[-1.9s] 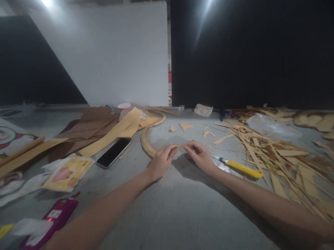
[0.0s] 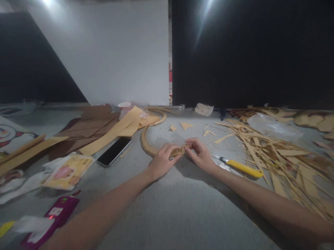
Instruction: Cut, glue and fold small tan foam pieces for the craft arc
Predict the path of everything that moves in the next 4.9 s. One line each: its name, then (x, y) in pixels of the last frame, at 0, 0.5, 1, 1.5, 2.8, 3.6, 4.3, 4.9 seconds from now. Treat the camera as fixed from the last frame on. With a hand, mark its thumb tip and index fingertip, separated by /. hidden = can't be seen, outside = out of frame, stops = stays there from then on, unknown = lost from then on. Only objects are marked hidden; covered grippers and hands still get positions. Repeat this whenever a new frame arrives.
small tan foam piece: (181, 149) (182, 148) (186, 144) (180, 147) (178, 151) stops
right hand: (186, 148)/(185, 144) (187, 145)/(184, 143) (188, 142)/(185, 142) (185, 145)/(182, 146) (185, 147)/(188, 153) (183, 149)/(184, 154) (184, 154)/(181, 156) (179, 152)/(182, 158)

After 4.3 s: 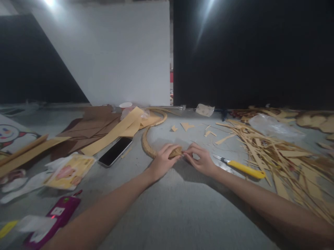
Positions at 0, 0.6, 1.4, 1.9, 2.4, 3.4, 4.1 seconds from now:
right hand: (185, 154)/(182, 157) (180, 153)/(184, 158) (185, 150)/(183, 147) (185, 148)/(184, 149) (184, 148)/(184, 151) (184, 152)/(183, 156) (182, 152)/(183, 156)

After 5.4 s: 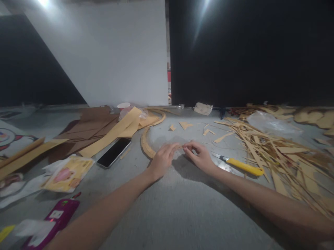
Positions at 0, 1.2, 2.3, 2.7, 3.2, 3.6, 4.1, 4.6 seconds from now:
S-shaped tan foam arc: (144, 138) (145, 137) (135, 137) (134, 137) (134, 137) (135, 137) (140, 136) (140, 137)
small tan foam piece: (172, 128) (172, 128) (172, 128) (171, 128) (175, 134) (176, 143) stops
left hand: (175, 150)/(180, 145) (177, 153)/(183, 148) (165, 153)/(176, 148) (169, 159)/(177, 161) (166, 152)/(174, 149) (168, 149)/(169, 147) (172, 150)/(175, 143) (172, 149)/(176, 147)
right hand: (185, 148)/(183, 149) (183, 151)/(183, 153) (185, 135)/(185, 138) (173, 128)/(176, 123) (176, 133)/(178, 134) (182, 141)/(183, 141) (180, 142)/(182, 145) (180, 144)/(180, 145)

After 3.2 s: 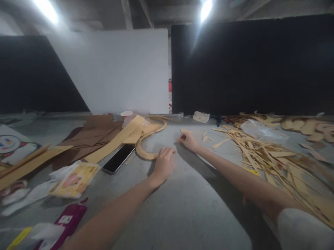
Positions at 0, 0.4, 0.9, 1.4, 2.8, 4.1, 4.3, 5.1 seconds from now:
S-shaped tan foam arc: (139, 143) (140, 143) (145, 142) stops
small tan foam piece: (177, 140) (180, 148) (181, 149) (181, 149) (178, 150) stops
left hand: (169, 157)/(177, 154) (170, 154)/(171, 153) (174, 155)/(177, 149) (175, 155)/(178, 152) (176, 153)/(176, 149) (178, 156)/(180, 152) stops
right hand: (178, 139)/(180, 140) (184, 147)/(184, 146) (183, 147)/(184, 150) (183, 149)/(182, 150) (182, 152)/(180, 156) (182, 151)/(181, 152) (182, 150)/(180, 153) (179, 153)/(182, 159)

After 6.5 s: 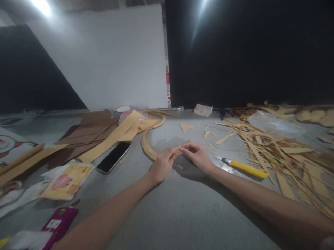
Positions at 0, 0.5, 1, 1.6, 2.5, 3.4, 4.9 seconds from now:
S-shaped tan foam arc: (144, 140) (145, 140) (144, 141) (134, 142) stops
tan foam patch: (185, 128) (185, 128) (185, 128) (185, 128) (179, 141) (179, 158) (180, 152)
left hand: (176, 155)/(182, 148) (177, 155)/(181, 148) (175, 153)/(178, 146) (163, 153)/(172, 145) (170, 150)/(173, 145) (179, 153)/(177, 158) (173, 148)/(172, 146)
right hand: (181, 148)/(180, 150) (180, 152)/(178, 155) (180, 154)/(177, 155) (184, 141)/(181, 141) (181, 142)/(181, 146) (182, 153)/(187, 158) (186, 150)/(189, 156)

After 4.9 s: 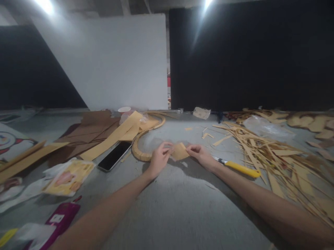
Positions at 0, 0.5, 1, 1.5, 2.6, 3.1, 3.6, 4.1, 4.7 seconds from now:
left hand: (173, 148)/(172, 146) (171, 148)/(171, 141) (178, 150)/(176, 151) (181, 152)/(180, 157) (185, 156)/(182, 163) (187, 159)/(183, 163) (186, 158)/(183, 164) (184, 154)/(181, 162) (182, 155)/(177, 163)
right hand: (185, 150)/(188, 155) (188, 145)/(187, 150) (186, 158)/(181, 151) (183, 155)/(182, 158) (182, 152)/(185, 155) (182, 152)/(186, 157) (183, 152)/(186, 158) (181, 153)/(185, 160) (182, 153)/(184, 161)

